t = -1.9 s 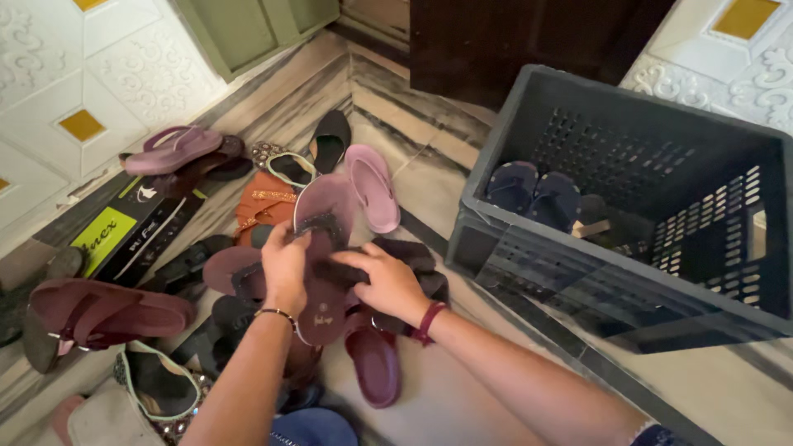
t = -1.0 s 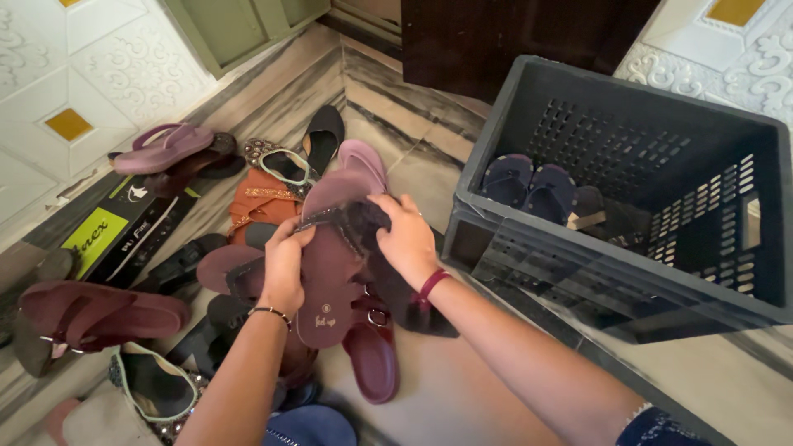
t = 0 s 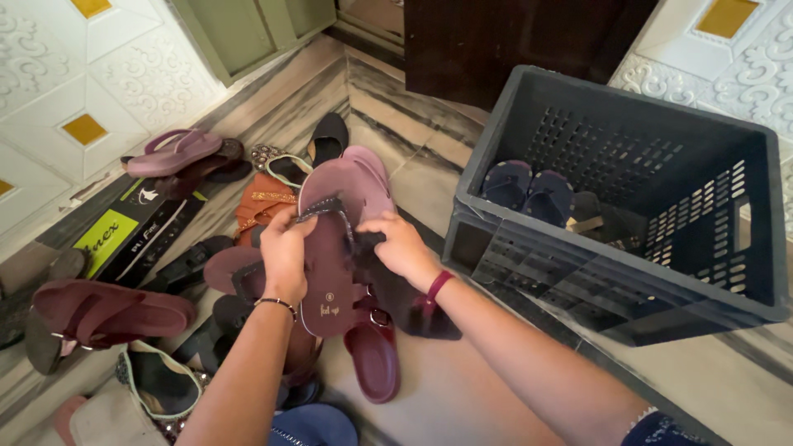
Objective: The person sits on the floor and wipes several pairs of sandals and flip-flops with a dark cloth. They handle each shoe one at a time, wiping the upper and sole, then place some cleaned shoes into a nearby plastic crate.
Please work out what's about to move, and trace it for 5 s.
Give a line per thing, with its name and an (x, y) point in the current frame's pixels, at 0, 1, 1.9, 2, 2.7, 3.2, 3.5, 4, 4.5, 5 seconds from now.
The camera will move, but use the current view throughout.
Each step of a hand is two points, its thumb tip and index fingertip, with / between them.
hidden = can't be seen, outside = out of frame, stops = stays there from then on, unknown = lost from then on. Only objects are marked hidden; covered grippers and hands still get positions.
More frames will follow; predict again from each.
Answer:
mauve flip-flop with black studded straps: (330, 248) (336, 237) (313, 226) (328, 244) (349, 267) (347, 271) (335, 273) (343, 256) (322, 268) (335, 262)
dark cloth: (396, 287) (415, 314) (388, 301) (397, 283) (414, 295) (409, 296) (404, 282) (405, 295) (366, 229) (385, 227)
left hand: (313, 219)/(310, 205) (324, 211)/(318, 203) (291, 207)/(282, 193) (314, 219)/(306, 201) (353, 241)/(345, 221) (341, 220)/(346, 209) (343, 255)/(333, 211) (331, 214)/(341, 196) (283, 199)/(326, 196) (302, 191)/(339, 197)
right hand: (382, 248)/(359, 229) (341, 235)/(334, 214) (365, 266)/(365, 243) (378, 217)/(382, 198) (371, 220)/(356, 218) (368, 224)/(348, 212) (365, 202)/(372, 173) (341, 213)/(351, 183) (329, 272)/(323, 245) (327, 230)/(333, 196)

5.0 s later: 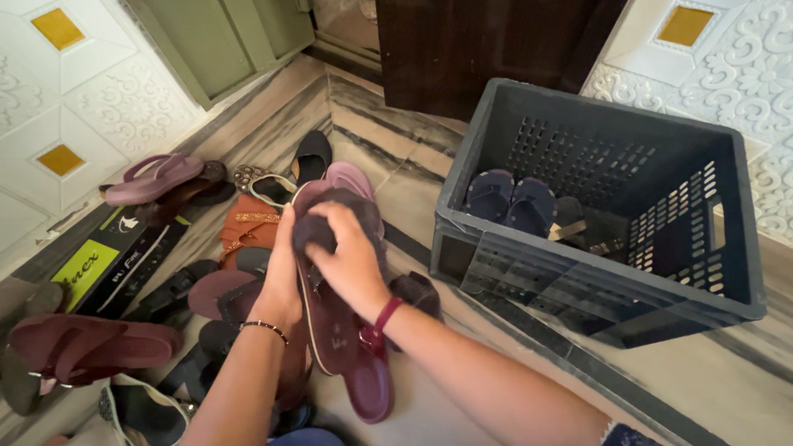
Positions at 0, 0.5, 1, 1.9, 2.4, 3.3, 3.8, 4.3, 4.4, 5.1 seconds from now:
mauve flip-flop with black studded straps: (320, 279) (313, 275) (330, 278) (283, 258) (312, 237) (335, 252) (338, 254) (328, 250) (323, 249) (329, 295)
dark cloth: (367, 242) (373, 267) (380, 303) (399, 322) (374, 326) (417, 317) (416, 320) (400, 314) (409, 308) (412, 292)
left hand: (284, 210)/(323, 214) (282, 211)/(323, 223) (302, 213)/(347, 214) (226, 213)/(246, 209) (286, 221)/(295, 225) (310, 236)/(324, 240) (315, 240)/(324, 243) (289, 242)/(305, 251) (287, 242)/(299, 252) (297, 243)/(306, 260)
right hand: (309, 247)/(315, 213) (311, 278)/(306, 242) (337, 188)/(348, 173) (297, 327)/(322, 285) (346, 255)/(348, 242) (341, 282)/(341, 261) (336, 285)/(340, 266) (301, 299)/(305, 277) (311, 279)/(315, 267) (329, 236)/(334, 230)

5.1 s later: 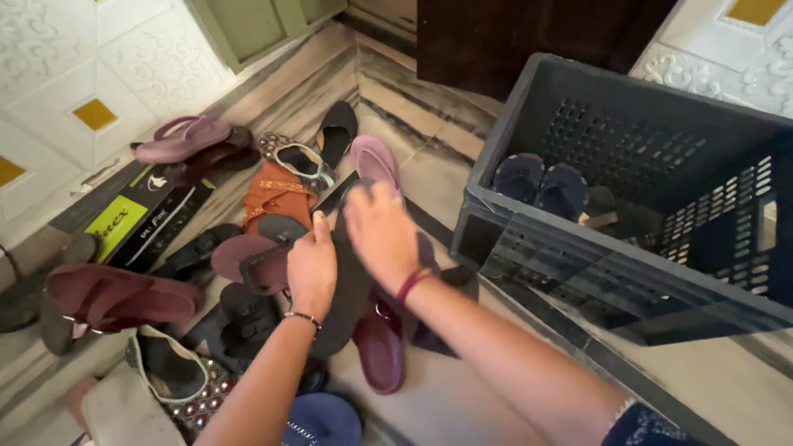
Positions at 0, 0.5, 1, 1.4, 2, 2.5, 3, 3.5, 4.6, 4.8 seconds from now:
mauve flip-flop with black studded straps: (347, 270) (336, 268) (358, 265) (338, 251) (326, 239) (335, 246) (336, 228) (340, 202) (304, 205) (318, 215)
dark cloth: (434, 273) (419, 276) (420, 311) (430, 301) (441, 302) (432, 304) (435, 305) (434, 300) (409, 321) (404, 296)
left hand: (318, 215)/(325, 233) (293, 216)/(323, 243) (336, 221)/(338, 252) (310, 214)/(325, 239) (287, 207)/(306, 241) (301, 215)/(319, 226) (312, 198)/(318, 210) (331, 185)/(344, 181) (278, 204)/(295, 201) (286, 210)/(303, 209)
right hand: (352, 209)/(357, 203) (331, 262)/(324, 247) (383, 188)/(393, 184) (341, 250)/(352, 239) (371, 268)/(381, 258) (365, 255)/(374, 245) (356, 272)/(366, 259) (341, 240)/(351, 222) (347, 282)/(346, 242) (366, 221)/(378, 192)

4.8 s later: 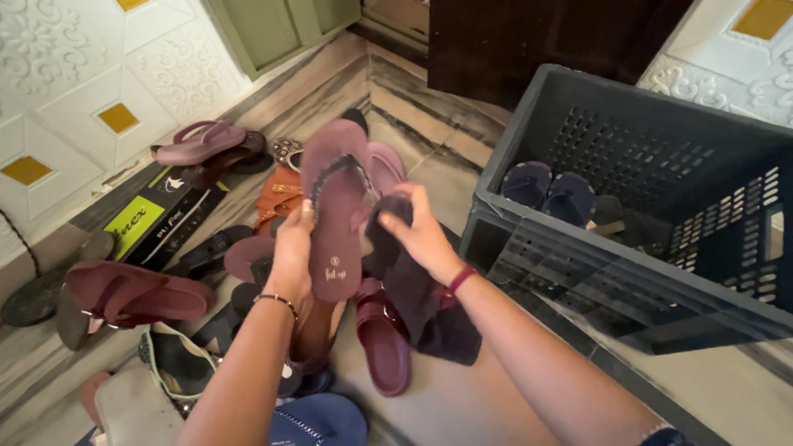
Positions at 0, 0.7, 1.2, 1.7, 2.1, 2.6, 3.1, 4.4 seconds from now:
mauve flip-flop with black studded straps: (337, 211) (361, 222) (349, 221) (379, 231) (356, 236) (368, 259) (367, 271) (295, 162)
dark cloth: (419, 291) (412, 298) (425, 316) (431, 282) (417, 303) (431, 296) (431, 304) (420, 337)
left hand: (307, 204)/(322, 204) (332, 212)/(343, 219) (319, 211)/(334, 222) (353, 219)/(357, 213) (335, 199)/(344, 203) (367, 216)/(359, 213) (374, 224)/(364, 216) (234, 139)/(265, 135)
right hand: (383, 217)/(396, 189) (393, 207)/(393, 210) (369, 257)/(375, 241) (422, 185)/(434, 176) (374, 230)/(385, 216) (400, 194)/(408, 179) (395, 203)/(399, 187) (361, 195)/(367, 192)

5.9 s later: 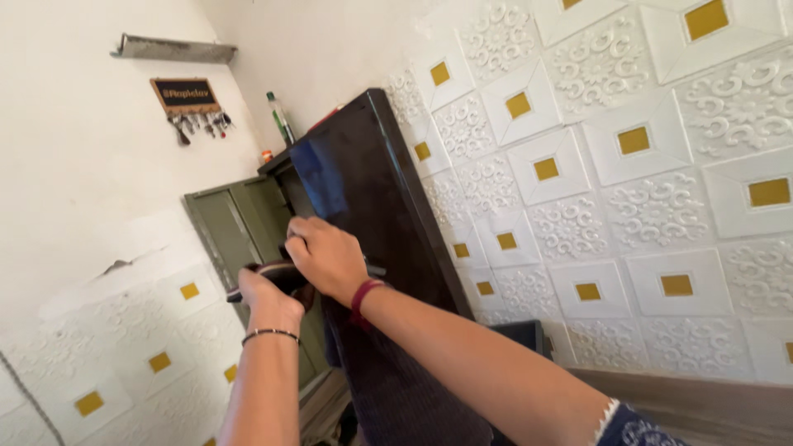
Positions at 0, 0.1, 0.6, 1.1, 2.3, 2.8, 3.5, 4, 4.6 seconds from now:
mauve flip-flop with black studded straps: (273, 278) (290, 276) (323, 267) (320, 308) (311, 352) (293, 378) (304, 402) (282, 407) (297, 398)
dark cloth: (390, 372) (394, 362) (395, 341) (367, 351) (352, 402) (340, 423) (353, 442) outside outside
left hand: (251, 267)/(274, 255) (263, 264)/(286, 257) (302, 264)/(318, 260) (303, 304)/(318, 296) (293, 342)/(303, 357) (297, 360)/(311, 355) (306, 388)/(312, 388) (276, 408)/(293, 397) (281, 404)/(307, 396)
right hand: (294, 238)/(293, 242) (305, 238)/(305, 242) (335, 245)/(345, 234) (326, 284)/(328, 270) (308, 317)/(311, 316) (292, 344)/(297, 339) (311, 381)/(318, 382) (282, 409)/(285, 405) (294, 413)/(296, 403)

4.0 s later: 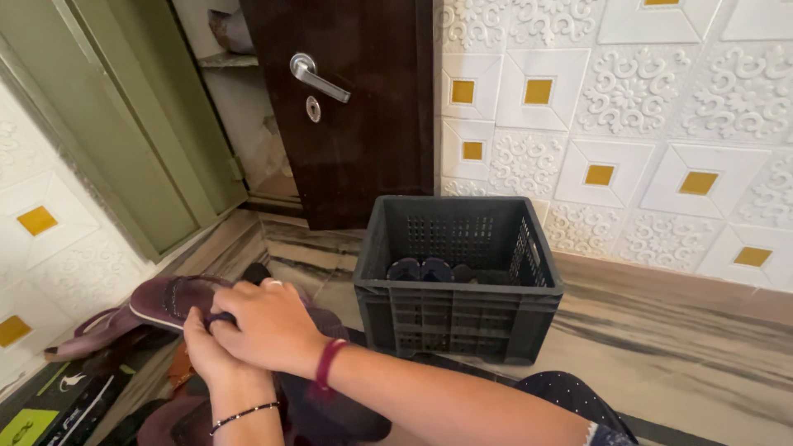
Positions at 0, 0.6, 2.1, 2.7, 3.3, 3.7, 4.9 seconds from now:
mauve flip-flop with black studded straps: (204, 307) (235, 294) (247, 303) (256, 325) (220, 350) (220, 347) (200, 360)
dark cloth: (328, 399) (323, 402) (344, 408) (333, 439) outside outside outside
left hand: (192, 310)/(224, 291) (207, 308)/(252, 289) (233, 328)/(262, 302) (237, 346)/(249, 321) (198, 374)/(233, 339) (185, 374)/(237, 340) (153, 390)/(213, 340)
right hand: (222, 329)/(221, 315) (241, 328)/(243, 310) (254, 293)/(254, 283) (260, 303)/(261, 292) (236, 367)/(231, 356) (234, 377)/(224, 359) (262, 418)/(248, 404)

